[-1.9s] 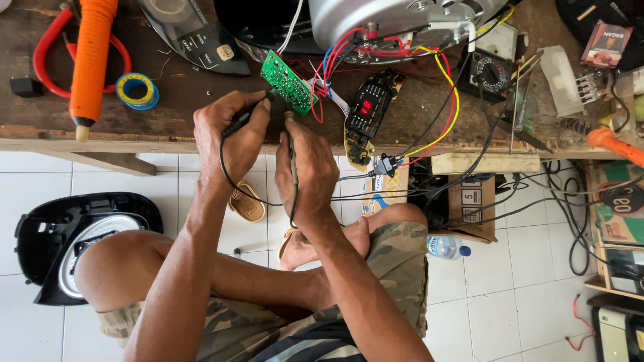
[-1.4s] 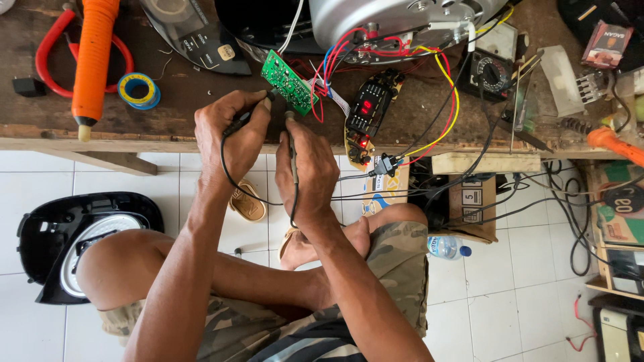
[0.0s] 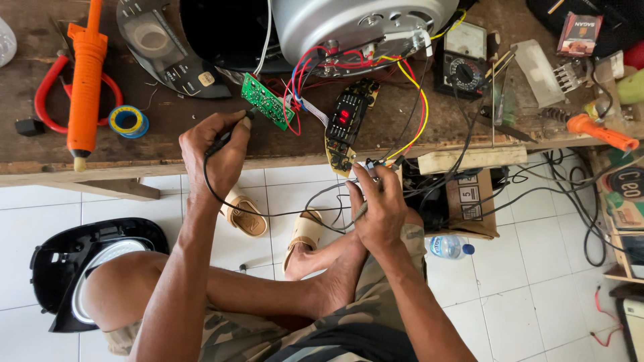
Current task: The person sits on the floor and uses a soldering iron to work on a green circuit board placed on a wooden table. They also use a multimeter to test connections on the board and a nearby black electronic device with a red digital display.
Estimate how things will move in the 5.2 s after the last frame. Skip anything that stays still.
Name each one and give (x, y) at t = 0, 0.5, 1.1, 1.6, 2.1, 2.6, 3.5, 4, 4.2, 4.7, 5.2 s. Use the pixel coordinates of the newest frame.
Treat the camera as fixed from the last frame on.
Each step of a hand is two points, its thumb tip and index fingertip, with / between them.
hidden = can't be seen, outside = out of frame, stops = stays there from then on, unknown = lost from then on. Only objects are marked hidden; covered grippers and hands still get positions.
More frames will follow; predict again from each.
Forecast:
right hand: (350, 182)/(356, 166) (349, 178)/(351, 164) (345, 178)/(348, 165) (346, 178)/(349, 163) (345, 178)/(350, 162) (348, 180)/(354, 164) (391, 112)/(380, 88) (389, 114)/(380, 87) (390, 113)/(378, 88) (389, 115)/(377, 91) (389, 114)/(383, 83)

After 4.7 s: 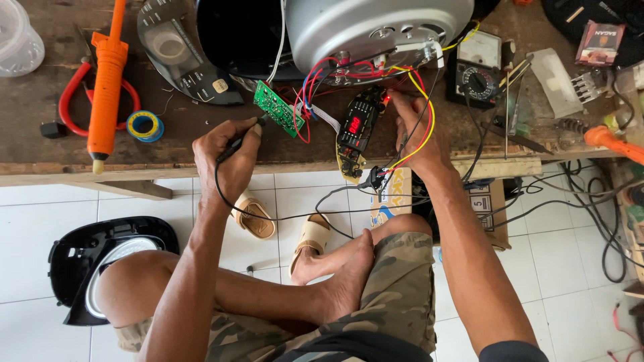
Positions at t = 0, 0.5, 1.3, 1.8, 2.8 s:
gray multimeter probe: hidden hidden (472, 187) (470, 185) (441, 254)
right hand: (399, 122)/(388, 98) (399, 122)/(395, 91) (479, 188)/(474, 196) (474, 182)/(472, 190) (452, 240)/(455, 241)

